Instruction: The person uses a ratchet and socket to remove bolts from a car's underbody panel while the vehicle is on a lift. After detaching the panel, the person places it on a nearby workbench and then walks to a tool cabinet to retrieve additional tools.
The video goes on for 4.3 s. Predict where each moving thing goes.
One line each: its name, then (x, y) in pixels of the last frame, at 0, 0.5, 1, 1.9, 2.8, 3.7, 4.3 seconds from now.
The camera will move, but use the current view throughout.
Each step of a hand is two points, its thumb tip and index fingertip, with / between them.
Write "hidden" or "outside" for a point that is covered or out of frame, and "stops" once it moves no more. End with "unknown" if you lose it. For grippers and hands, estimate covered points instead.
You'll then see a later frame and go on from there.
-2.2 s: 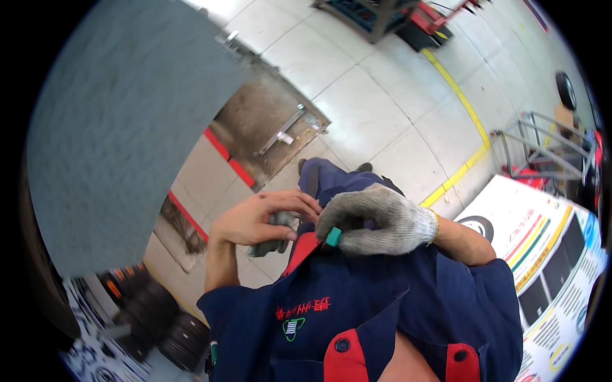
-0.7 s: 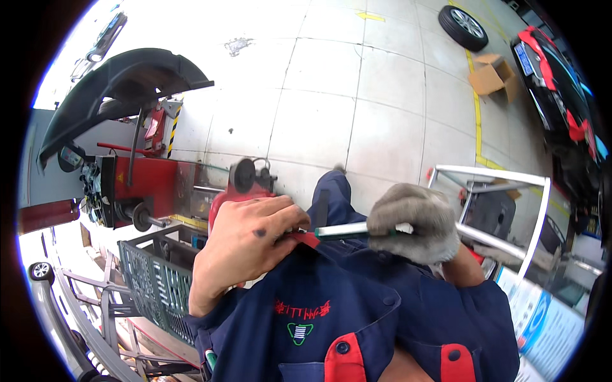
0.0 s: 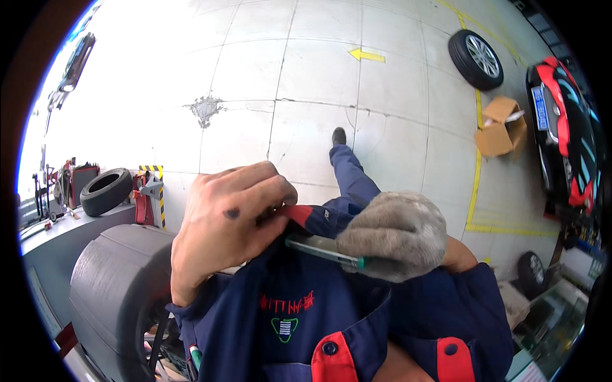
left hand: (275, 216)/(283, 200) outside outside unknown
right hand: (347, 259)/(341, 240) outside outside unknown

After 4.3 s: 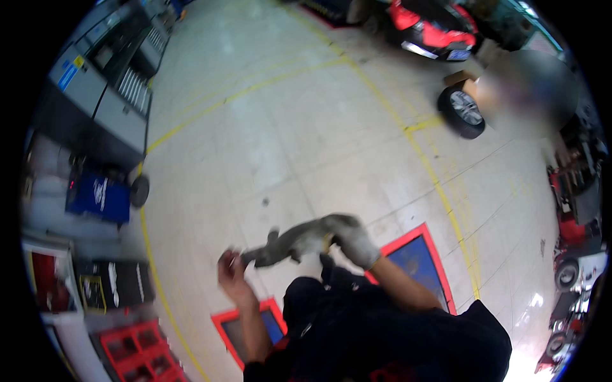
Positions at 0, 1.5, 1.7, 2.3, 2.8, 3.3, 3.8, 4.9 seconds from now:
grey work glove: (292, 243) (180, 45) (186, 35) (167, 37) (174, 24) (168, 26) hidden hidden
left hand: (236, 259)/(230, 250) (178, 44)/(178, 45) (184, 36)/(184, 37) (171, 30)/(171, 30) (174, 25)/(176, 26) (170, 27)/(172, 26) (172, 21)/(174, 22) (137, 47)/(137, 48)
right hand: (325, 223)/(319, 225) (180, 42)/(185, 46) (184, 33)/(186, 38) (175, 32)/(176, 34) (173, 25)/(174, 24) (167, 24)/(169, 24) (165, 20)/(166, 20) (135, 43)/(130, 45)

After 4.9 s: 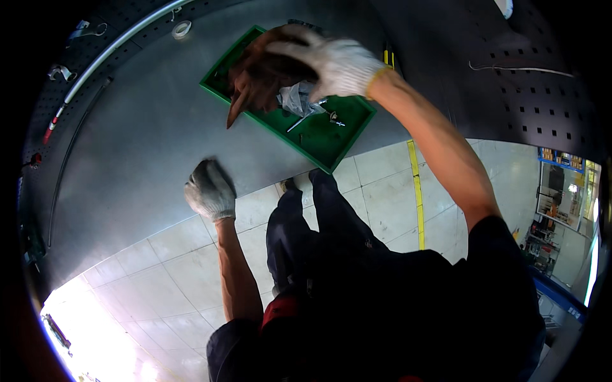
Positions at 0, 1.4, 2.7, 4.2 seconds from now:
brown rag with clear plastic bag: (273, 76) (359, 32) (357, 34) (359, 38)
small metal bolt with washer: (334, 117) (334, 117) (334, 117) (310, 161)
left hand: (211, 163)/(208, 162) (210, 168)/(208, 166) (335, 146)/(328, 125) (317, 167)/(317, 159)
right hand: (314, 88)/(273, 46) (387, 29)/(379, 17) (385, 36)/(377, 21) (387, 35)/(373, 23)

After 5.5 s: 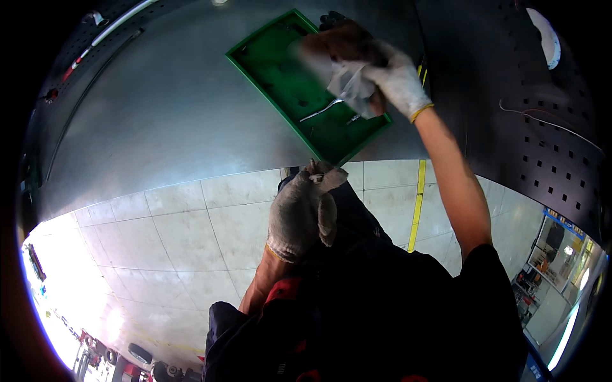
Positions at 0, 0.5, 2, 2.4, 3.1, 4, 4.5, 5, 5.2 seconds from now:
brown rag with clear plastic bag: (346, 67) (368, 98) hidden hidden hidden hidden hidden hidden hidden
small metal bolt with washer: (315, 172) (399, 239) (554, 245) (551, 236) hidden hidden hidden hidden hidden
left hand: (299, 174)/(331, 169) (368, 229)/(400, 218) (552, 241)/(548, 241) (547, 238)/(546, 233) (548, 218)/(547, 216) (547, 214)/(544, 212) (540, 231)/(537, 231) (531, 246)/(528, 246) (535, 239)/(531, 238)
right hand: (365, 67)/(366, 44) (422, 146)/(419, 127) (549, 244)/(547, 241) (543, 236)/(541, 233) (543, 215)/(542, 212) (537, 157)/(540, 149) (545, 133)/(543, 126) (548, 150)/(546, 142) (541, 154)/(540, 146)

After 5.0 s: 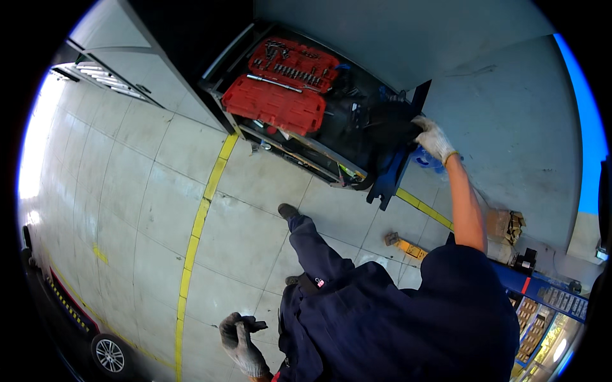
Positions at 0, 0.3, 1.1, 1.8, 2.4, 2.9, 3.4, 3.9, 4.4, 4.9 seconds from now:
black cloth: (392, 124) (382, 139) hidden hidden hidden hidden hidden hidden hidden hidden
red and white cardboard box of tools: hidden hidden (290, 126) (290, 126) (290, 126) (290, 126) (299, 119) (284, 149) (282, 152) (278, 153)
left hand: (239, 319)/(236, 314) (243, 302)/(242, 296) outside outside (268, 306)/(270, 310) (264, 154)/(268, 148) (298, 133)/(293, 128) (283, 174)/(279, 172) (283, 181)/(279, 178) (278, 181)/(275, 178)
right hand: (415, 135)/(412, 121) (397, 146)/(396, 131) (318, 178)/(321, 164) (285, 336)/(280, 326) (306, 173)/(314, 147) (322, 111)/(332, 101) (343, 146)/(347, 132) (338, 143)/(345, 131) (339, 141)/(340, 130) (326, 134)/(327, 127)

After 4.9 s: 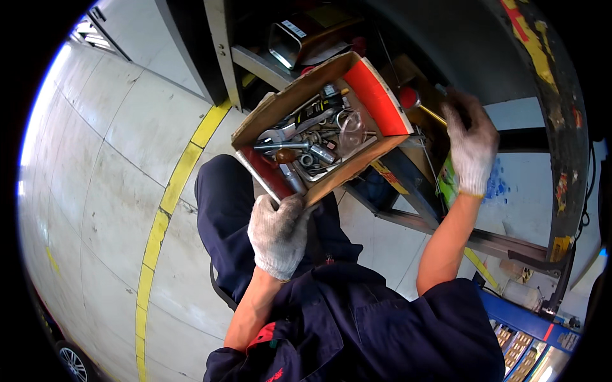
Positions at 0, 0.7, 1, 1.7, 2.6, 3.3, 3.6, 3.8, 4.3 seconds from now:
red and white cardboard box of tools: (320, 132) (313, 133) (318, 132) (317, 130) (341, 152) (361, 128) (373, 79) (361, 64) (345, 60)
small black and yellow packet: (314, 111) (372, 115) (376, 139) hidden (375, 191) hidden hidden hidden hidden
silver open-end wrench: (295, 127) (295, 127) (295, 127) hidden (355, 169) (349, 145) hidden hidden hidden
left hand: (306, 209)/(299, 200) (304, 213)/(302, 199) (305, 214)/(302, 199) (306, 216)/(306, 204) (310, 222)/(310, 213) (327, 191)/(313, 190) (357, 113)/(336, 111) (364, 90)/(344, 83) (344, 83)/(338, 61)
right hand: (448, 108)/(450, 93) (399, 122)/(387, 117) (404, 139)/(393, 134) (319, 153)/(313, 132) (389, 188)/(383, 176) (430, 193)/(434, 186) (415, 189)/(420, 184) (417, 187)/(423, 184) (464, 145)/(471, 141)

